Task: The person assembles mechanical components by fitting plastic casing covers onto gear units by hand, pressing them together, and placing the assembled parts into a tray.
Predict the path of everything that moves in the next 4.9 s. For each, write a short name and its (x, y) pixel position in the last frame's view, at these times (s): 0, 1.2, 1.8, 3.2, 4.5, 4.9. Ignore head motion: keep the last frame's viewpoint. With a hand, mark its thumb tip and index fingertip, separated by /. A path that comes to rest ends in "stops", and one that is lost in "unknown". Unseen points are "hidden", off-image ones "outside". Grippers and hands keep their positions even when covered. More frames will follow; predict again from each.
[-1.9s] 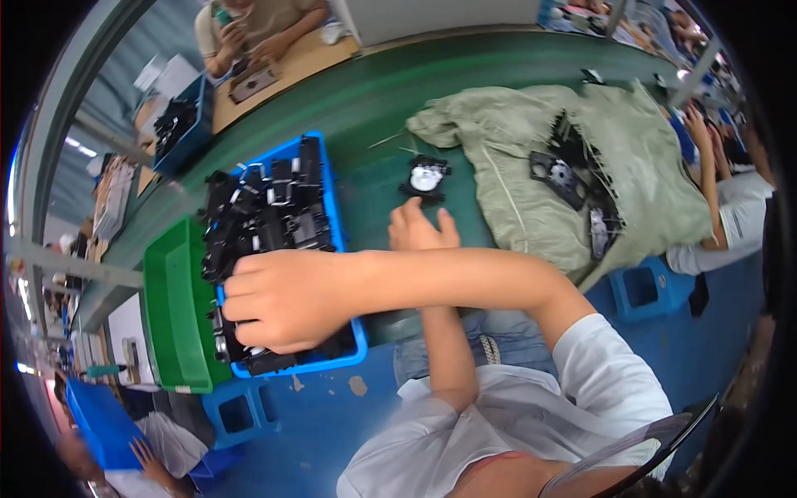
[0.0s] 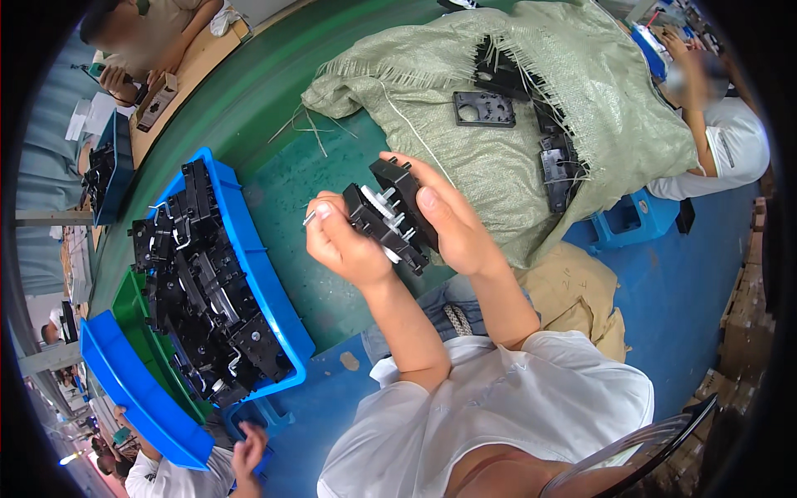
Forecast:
black gear unit with white gears and crank: (381, 228) (417, 141) (415, 121) (238, 345) stops
black plastic casing cover: (406, 202) (444, 139) (429, 138) hidden hidden hidden
black gear unit with white gears and crank: (457, 4) (457, 4) (457, 4) (457, 4) (266, 86) (279, 53)
black plastic casing cover: (483, 110) (483, 110) (483, 110) (483, 110) (447, 89) (444, 88)
left hand: (319, 205)/(346, 220) (400, 143)/(385, 126) (431, 158)/(407, 121) (383, 152)/(371, 139) (264, 113)/(259, 122) (244, 100)/(248, 109)
right hand: (419, 193)/(388, 163) (444, 127)/(420, 103) (447, 92)/(416, 107) (186, 232)/(181, 232) (461, 98)/(455, 84) (461, 101)/(439, 71)

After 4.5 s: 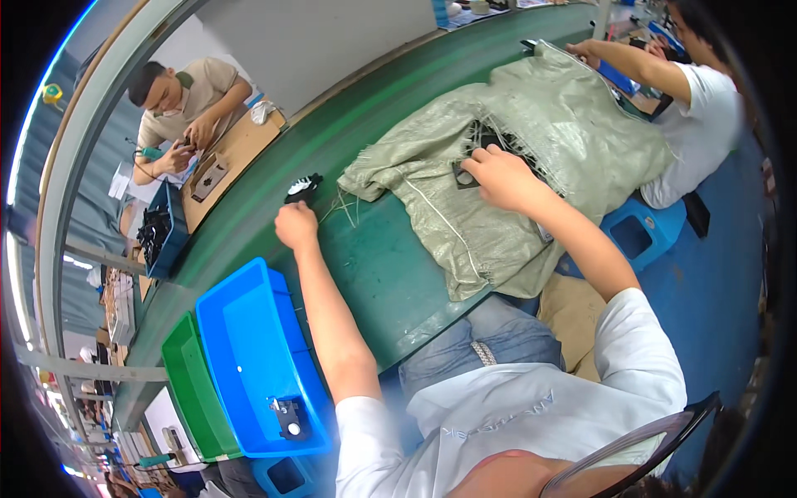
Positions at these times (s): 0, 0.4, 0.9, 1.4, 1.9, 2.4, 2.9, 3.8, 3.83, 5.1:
black gear unit with white gears and crank: (303, 190) (311, 204) (367, 282) (381, 259) (396, 243) (399, 246) (402, 250) (404, 244) (404, 243) (438, 223)
black plastic casing cover: (468, 174) (464, 174) (502, 203) (427, 228) (418, 234) (417, 238) (416, 241) (418, 243) (418, 242) (445, 234)
left hand: (303, 207)/(300, 214) (286, 221)/(290, 225) (323, 278)/(344, 278) (343, 259)/(360, 263) (359, 244)/(378, 251) (362, 243)/(380, 252) (362, 245)/(380, 252) (381, 238)/(389, 241) (383, 238)/(389, 240) (446, 255)/(434, 226)
right hand: (481, 184)/(473, 171) (481, 187)/(457, 160) (498, 243)/(519, 185) (455, 236)/(444, 199) (436, 233)/(426, 206) (433, 236)/(418, 214) (432, 239)/(416, 217) (427, 244)/(416, 216) (427, 243)/(417, 214) (463, 192)/(442, 212)

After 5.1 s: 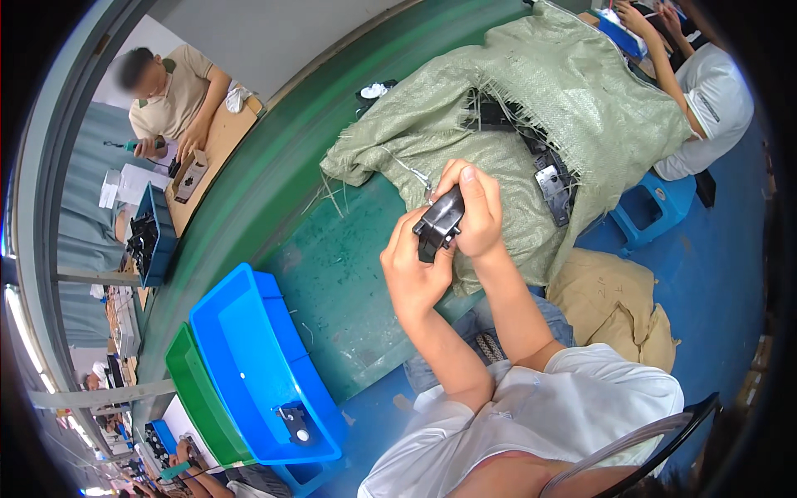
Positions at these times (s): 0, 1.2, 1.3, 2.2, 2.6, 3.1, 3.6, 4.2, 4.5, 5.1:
black gear unit with white gears and crank: (437, 220) (276, 374) stops
black gear unit with white gears and crank: (376, 95) (376, 95) (376, 95) (310, 122) (432, 226) (402, 253) (390, 281) (389, 291) (407, 277) (412, 277)
black plastic casing cover: hidden hidden hidden (556, 167) (526, 173) (488, 180) (473, 194) (483, 201) (437, 250) (431, 258)
left hand: (448, 245)/(432, 214) (252, 309)/(238, 312) (260, 240)/(251, 242) (287, 175)/(281, 176) (391, 254)/(387, 248) (367, 268)/(366, 263) (338, 285)/(346, 279) (325, 288)/(344, 286) (342, 262)/(365, 269) (350, 255)/(374, 262)
right hand: (465, 174)/(441, 198) (418, 231)/(408, 236) (427, 224)/(417, 228) (557, 180)/(562, 153) (522, 169)/(523, 142) (486, 193)/(482, 165) (494, 197)/(495, 174) (471, 202)/(454, 167) (441, 234)/(412, 206) (433, 250)/(406, 220)

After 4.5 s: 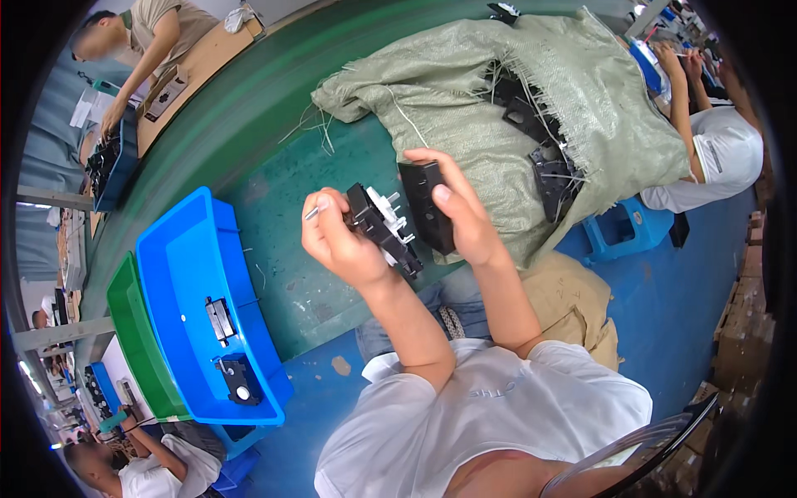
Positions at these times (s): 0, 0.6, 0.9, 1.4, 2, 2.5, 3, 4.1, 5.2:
black gear unit with white gears and crank: (384, 230) (391, 231) (393, 229) (406, 223) (441, 156) (475, 165) (379, 181) (216, 323) (212, 325)
black plastic casing cover: (427, 205) (419, 212) (420, 212) (428, 214) (460, 167) (483, 181) (394, 187) hidden hidden
black gear unit with white gears and crank: (503, 12) (503, 12) (503, 12) (503, 12) (503, 12) (503, 12) (503, 12) (503, 12) (323, 64)
left hand: (319, 198)/(343, 211) (331, 191)/(355, 205) (336, 189)/(358, 202) (361, 179)/(379, 189) (456, 199)/(434, 145) (473, 199)/(459, 161) (386, 210)/(352, 184) (215, 313)/(205, 298) (279, 93)/(269, 98)
right hand: (436, 189)/(409, 154) (425, 204)/(399, 166) (426, 204)/(397, 167) (429, 200)/(399, 169) (468, 153)/(457, 112) (510, 134)/(474, 134) (482, 140)/(446, 118) (423, 166)/(408, 167) (500, 127)/(503, 101)

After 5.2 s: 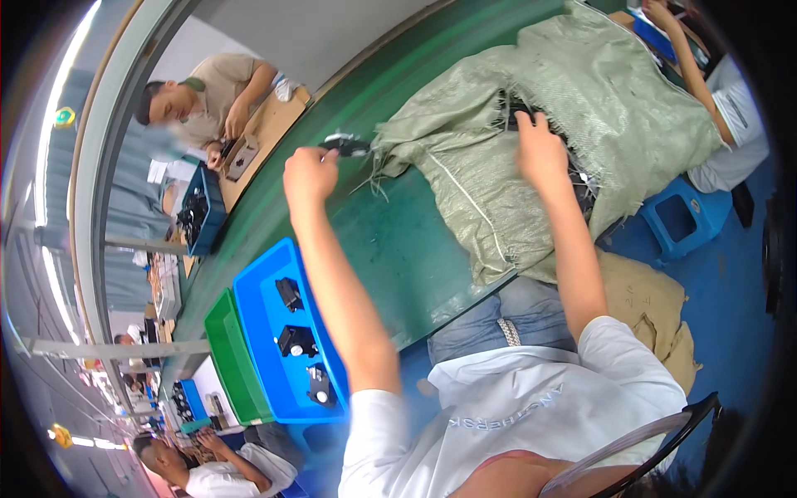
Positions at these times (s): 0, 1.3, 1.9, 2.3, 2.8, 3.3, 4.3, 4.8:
black gear unit with white gears and crank: (345, 146) (416, 248) (422, 240) (416, 244) (414, 241) (415, 241) (431, 238) (440, 237)
black plastic casing cover: (521, 118) (508, 154) (507, 192) (486, 195) (482, 225) (473, 212) (468, 226) (467, 227)
left hand: (331, 158)/(326, 163) (395, 228)/(411, 236) (397, 225)/(414, 232) (389, 230)/(405, 238) (383, 231)/(401, 233) (383, 233)/(401, 235) (401, 219)/(421, 228) (414, 214)/(432, 225)
right hand: (526, 147)/(523, 121) (503, 167)/(513, 125) (524, 199)/(525, 130) (493, 196)/(489, 145) (494, 282)/(464, 185) (489, 255)/(470, 187) (464, 219)/(453, 209) (464, 215)/(457, 213)

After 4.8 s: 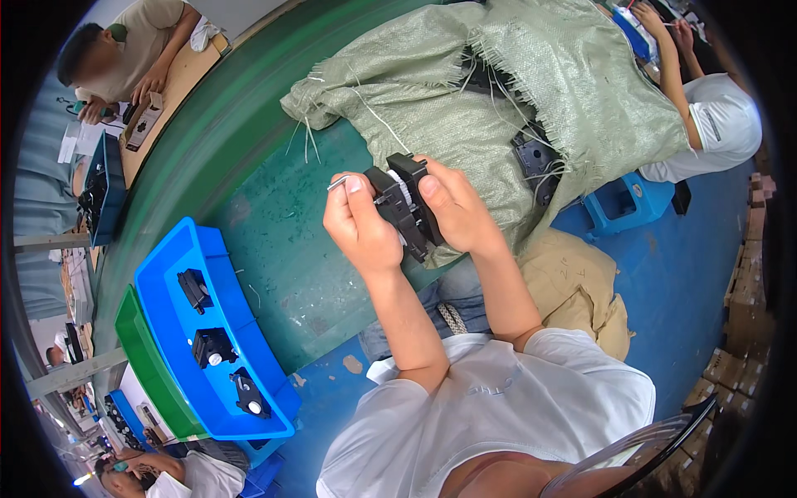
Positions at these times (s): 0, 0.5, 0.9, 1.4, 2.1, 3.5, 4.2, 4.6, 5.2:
black gear unit with white gears and crank: (397, 214) (398, 209) (410, 205) (448, 163) (441, 173) (209, 350) (194, 350) stops
black plastic casing cover: (417, 198) (418, 199) (435, 196) (465, 176) (459, 178) hidden hidden hidden hidden
black gear unit with white gears and crank: hidden hidden hidden (252, 87) (252, 87) (252, 87) (252, 87) (252, 87) (214, 63)
left hand: (352, 181)/(373, 194) (360, 177)/(380, 192) (377, 175)/(391, 179) (461, 200)/(443, 157) (444, 203)/(431, 163) (204, 343)/(194, 329) (203, 288)/(187, 294) (191, 182)/(183, 176) (217, 99)/(209, 107)
right hand: (416, 183)/(403, 180) (413, 185)/(404, 184) (434, 184)/(416, 145) (503, 137)/(463, 110) (484, 125)/(447, 145) (571, 266)/(539, 272) (517, 213)/(495, 214) (488, 195)/(470, 194) (531, 185)/(534, 163)

